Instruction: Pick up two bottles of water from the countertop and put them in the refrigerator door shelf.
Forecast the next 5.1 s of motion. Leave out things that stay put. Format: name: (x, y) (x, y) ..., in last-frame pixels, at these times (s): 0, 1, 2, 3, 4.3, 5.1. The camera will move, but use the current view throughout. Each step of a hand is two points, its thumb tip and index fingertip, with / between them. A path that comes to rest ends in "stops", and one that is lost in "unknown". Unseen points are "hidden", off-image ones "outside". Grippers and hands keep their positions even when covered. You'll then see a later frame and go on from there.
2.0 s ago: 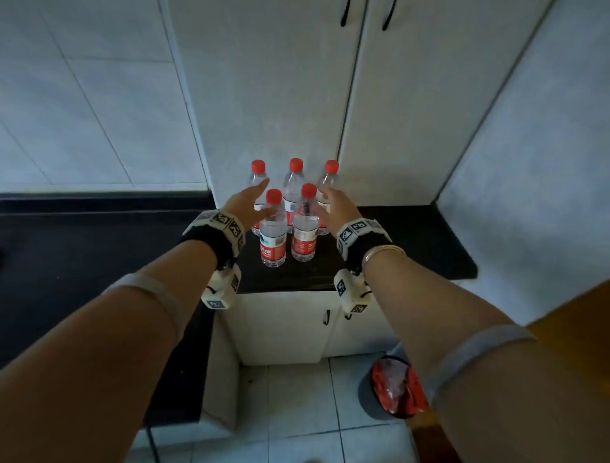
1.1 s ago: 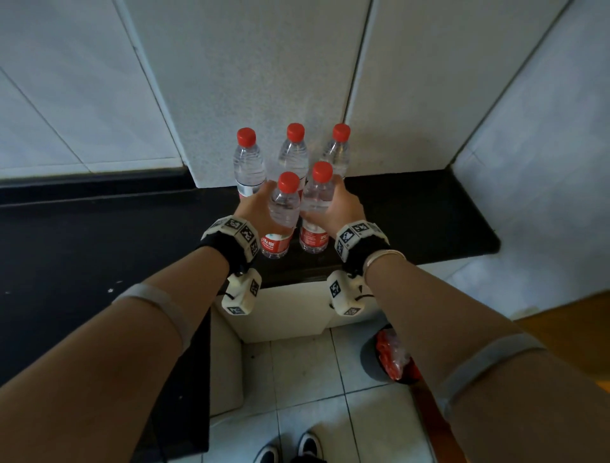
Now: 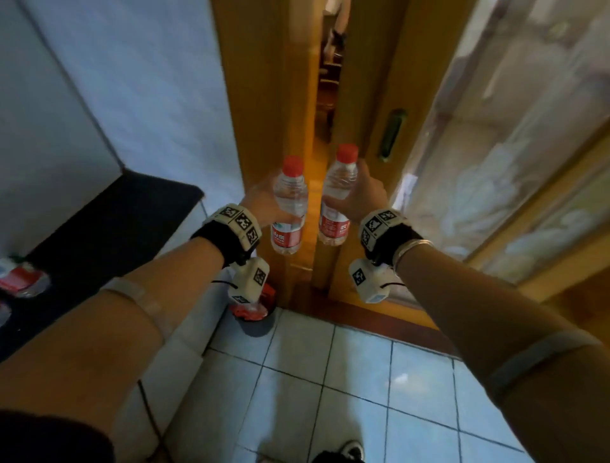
red-capped water bottle: (289, 207) outside outside outside outside outside
red-capped water bottle: (338, 196) outside outside outside outside outside
left hand: (301, 224)/(294, 183) outside outside outside outside outside
right hand: (321, 198)/(348, 164) outside outside outside outside outside

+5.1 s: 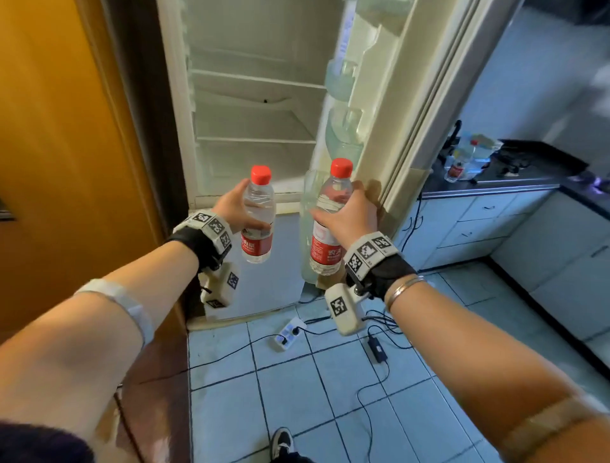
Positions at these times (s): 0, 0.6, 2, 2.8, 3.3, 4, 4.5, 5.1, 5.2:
red-capped water bottle: (257, 216) (317, 175) (342, 176) (342, 179) (342, 179) hidden hidden hidden hidden
red-capped water bottle: (332, 218) (370, 184) (374, 178) (384, 169) (379, 182) hidden hidden hidden hidden
upper refrigerator door: (400, 124) (427, 134) (427, 134) (427, 134) (427, 134) hidden hidden hidden hidden
left hand: (273, 229)/(259, 188) (326, 185)/(316, 156) (346, 180)/(337, 172) (327, 177)/(315, 166) (253, 201)/(241, 181) (132, 289)/(79, 270) outside unknown
right hand: (312, 208)/(336, 195) (353, 187)/(372, 174) (362, 182)/(386, 177) (363, 175)/(380, 163) (274, 186)/(280, 173) (141, 263)/(119, 241) outside unknown

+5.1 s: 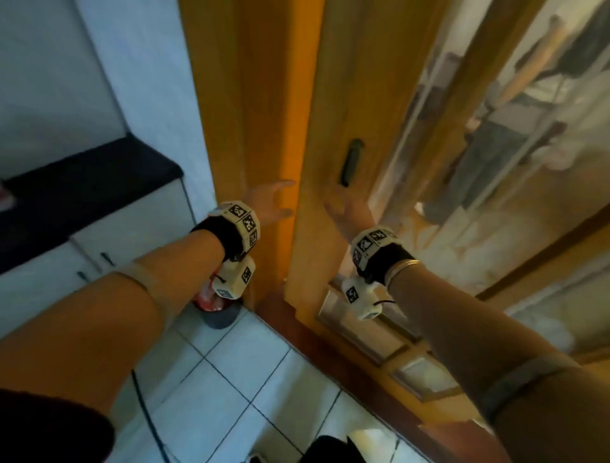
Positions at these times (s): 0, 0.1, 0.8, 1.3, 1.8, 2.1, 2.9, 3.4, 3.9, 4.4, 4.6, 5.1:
red-capped water bottle: hidden hidden outside outside outside outside outside (60, 176) (236, 224) (428, 320) (512, 385) outside
red-capped water bottle: hidden hidden outside outside outside outside outside (116, 181) (274, 240) (492, 370) outside outside
left hand: (291, 213)/(293, 181) (255, 201)/(256, 171) (51, 167)/(27, 142) outside outside outside outside (67, 177)/(61, 155) (241, 237)/(248, 214) (432, 344)/(451, 309) (522, 418)/(547, 378) outside
right hand: (322, 200)/(332, 183) (287, 189)/(296, 171) (88, 141)/(86, 125) outside outside outside outside (78, 170)/(114, 148) (252, 222)/(288, 212) (481, 342)/(537, 357) (589, 432)/outside outside

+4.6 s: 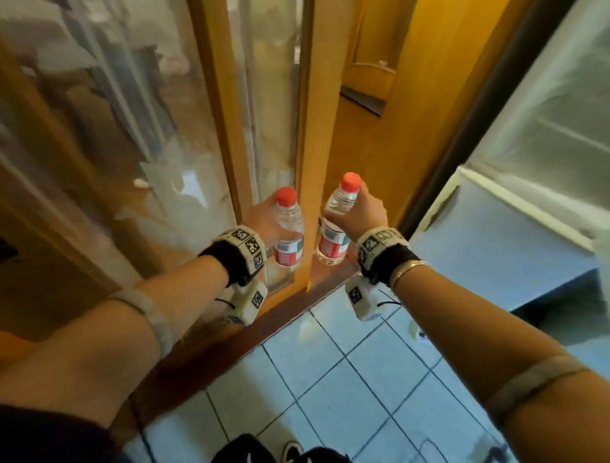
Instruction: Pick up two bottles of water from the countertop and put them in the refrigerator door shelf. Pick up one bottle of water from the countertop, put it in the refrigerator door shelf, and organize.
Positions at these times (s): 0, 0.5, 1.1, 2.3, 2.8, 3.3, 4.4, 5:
red-capped water bottle: (288, 229) (415, 187) (584, 191) outside outside outside outside hidden
red-capped water bottle: (338, 220) (466, 201) outside outside outside outside outside hidden
left hand: (305, 238)/(292, 206) (427, 195)/(430, 168) (599, 199)/(609, 169) outside outside outside (491, 151)/(491, 133) (336, 177)/(320, 157)
right hand: (321, 209)/(346, 187) (455, 187)/(478, 183) outside outside outside outside (511, 149)/(512, 141) (344, 163)/(341, 152)

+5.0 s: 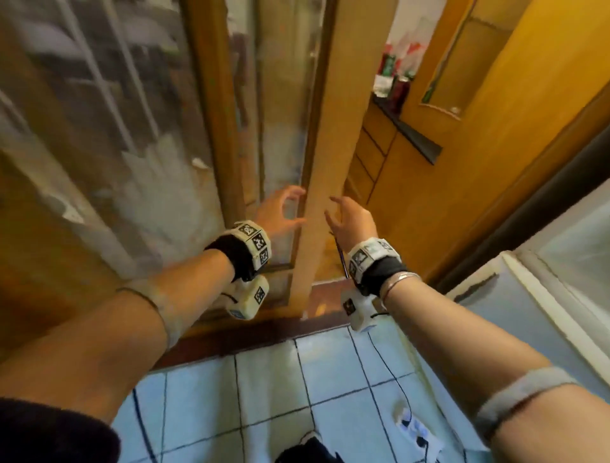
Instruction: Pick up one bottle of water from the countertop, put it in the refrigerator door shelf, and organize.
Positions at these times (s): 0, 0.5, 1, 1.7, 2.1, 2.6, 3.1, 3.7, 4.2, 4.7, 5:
red-capped water bottle: hidden hidden hidden hidden hidden outside outside (32, 263) (205, 269) (365, 344) (536, 440)
left hand: (308, 225)/(302, 198) outside outside unknown
right hand: (324, 212)/(329, 198) outside/(15, 217) outside unknown

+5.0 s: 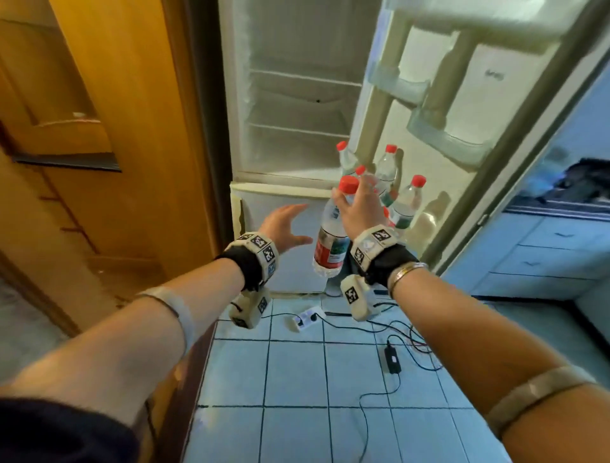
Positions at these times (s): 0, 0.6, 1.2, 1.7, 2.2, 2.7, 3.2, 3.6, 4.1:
red-capped water bottle: (367, 181) (367, 181) (367, 181) (367, 181) (367, 181) (367, 181) (367, 181) (381, 186) (405, 189)
red-capped water bottle: (405, 205) (405, 205) (410, 203) (417, 197) (421, 190) (421, 177) stops
red-capped water bottle: (336, 229) (409, 182) (430, 182) (442, 187) (439, 199) (431, 179) stops
left hand: (312, 239)/(304, 203) (383, 195)/(391, 172) (426, 192)/(432, 179) (431, 187)/(434, 179) (435, 189)/(442, 181) (416, 178)/(423, 174) (379, 150)/(384, 148) (384, 153)/(393, 146) (403, 155)/(407, 148)
right hand: (335, 188)/(352, 180) (419, 152)/(435, 156) (430, 164)/(445, 164) (446, 171)/(460, 174) (449, 189)/(459, 190) (451, 168)/(451, 169) (381, 167)/(383, 159) (366, 173)/(373, 166) (399, 161)/(402, 156)

